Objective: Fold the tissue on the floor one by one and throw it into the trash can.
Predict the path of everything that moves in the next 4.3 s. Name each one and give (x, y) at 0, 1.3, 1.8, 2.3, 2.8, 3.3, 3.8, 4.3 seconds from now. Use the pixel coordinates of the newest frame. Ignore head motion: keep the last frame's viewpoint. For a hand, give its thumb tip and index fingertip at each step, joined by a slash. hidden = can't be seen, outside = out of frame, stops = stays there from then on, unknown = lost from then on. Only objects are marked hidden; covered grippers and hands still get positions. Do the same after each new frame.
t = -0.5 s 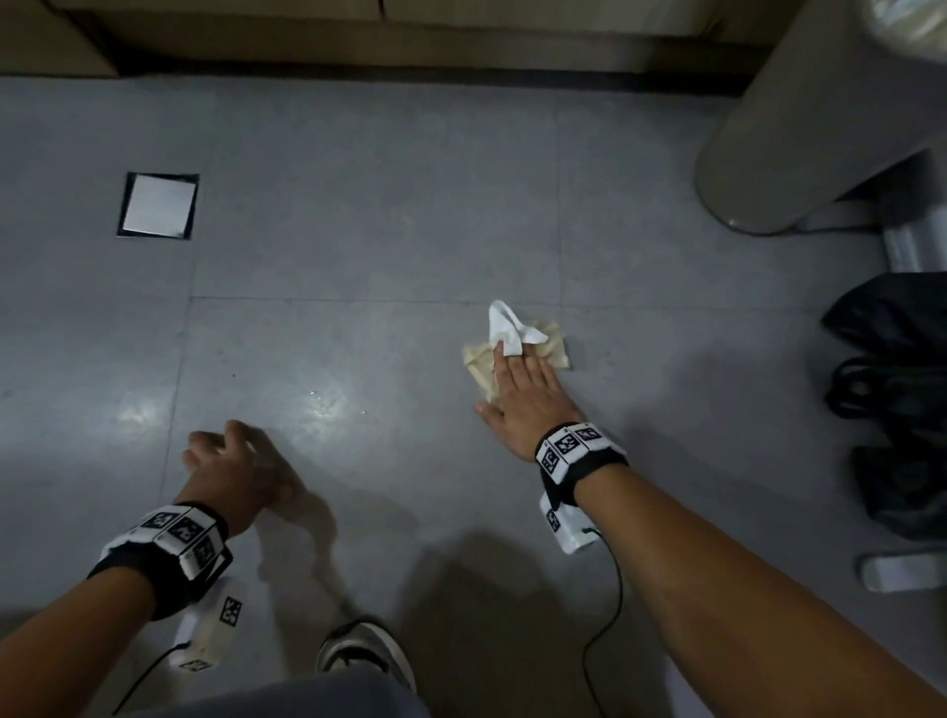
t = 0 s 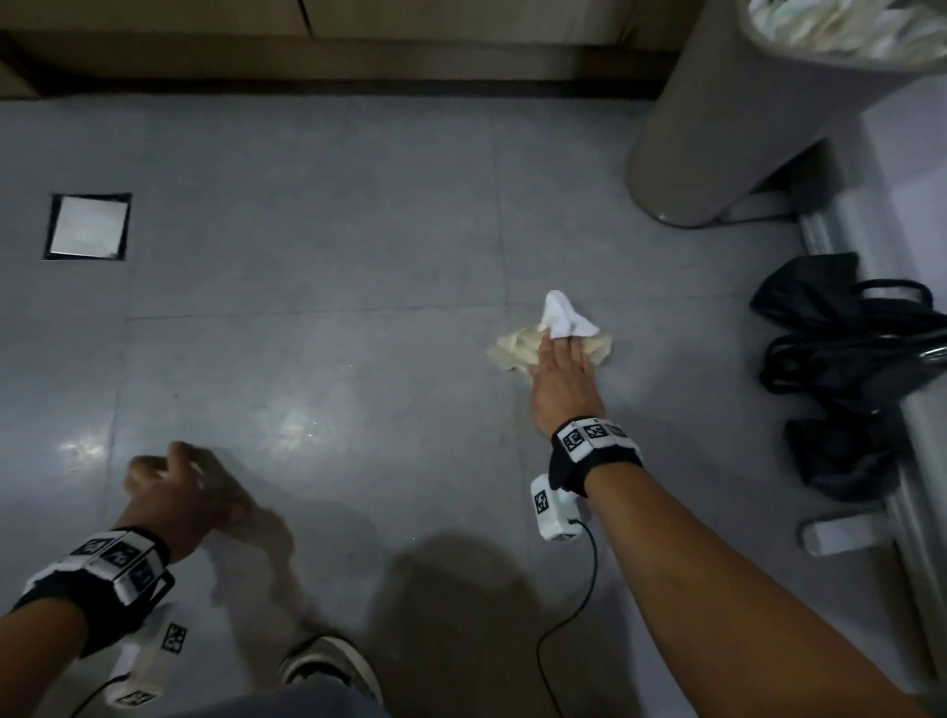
crumpled white and beige tissues: (553, 335) (423, 494) (519, 455) (612, 442) (650, 356) (612, 342) (663, 143) outside
left hand: (226, 519)/(212, 471) (241, 507)/(193, 461) (239, 512)/(195, 470) (279, 497)/(252, 423) (305, 514)/(281, 431) (372, 470)/(351, 378) (379, 460)/(390, 406) (419, 411)/(416, 418)
right hand: (538, 376)/(553, 331) (409, 567)/(414, 514) (521, 510)/(511, 454) (588, 480)/(607, 437) (627, 396)/(639, 349) (618, 360)/(600, 337) (677, 137)/(680, 125) outside

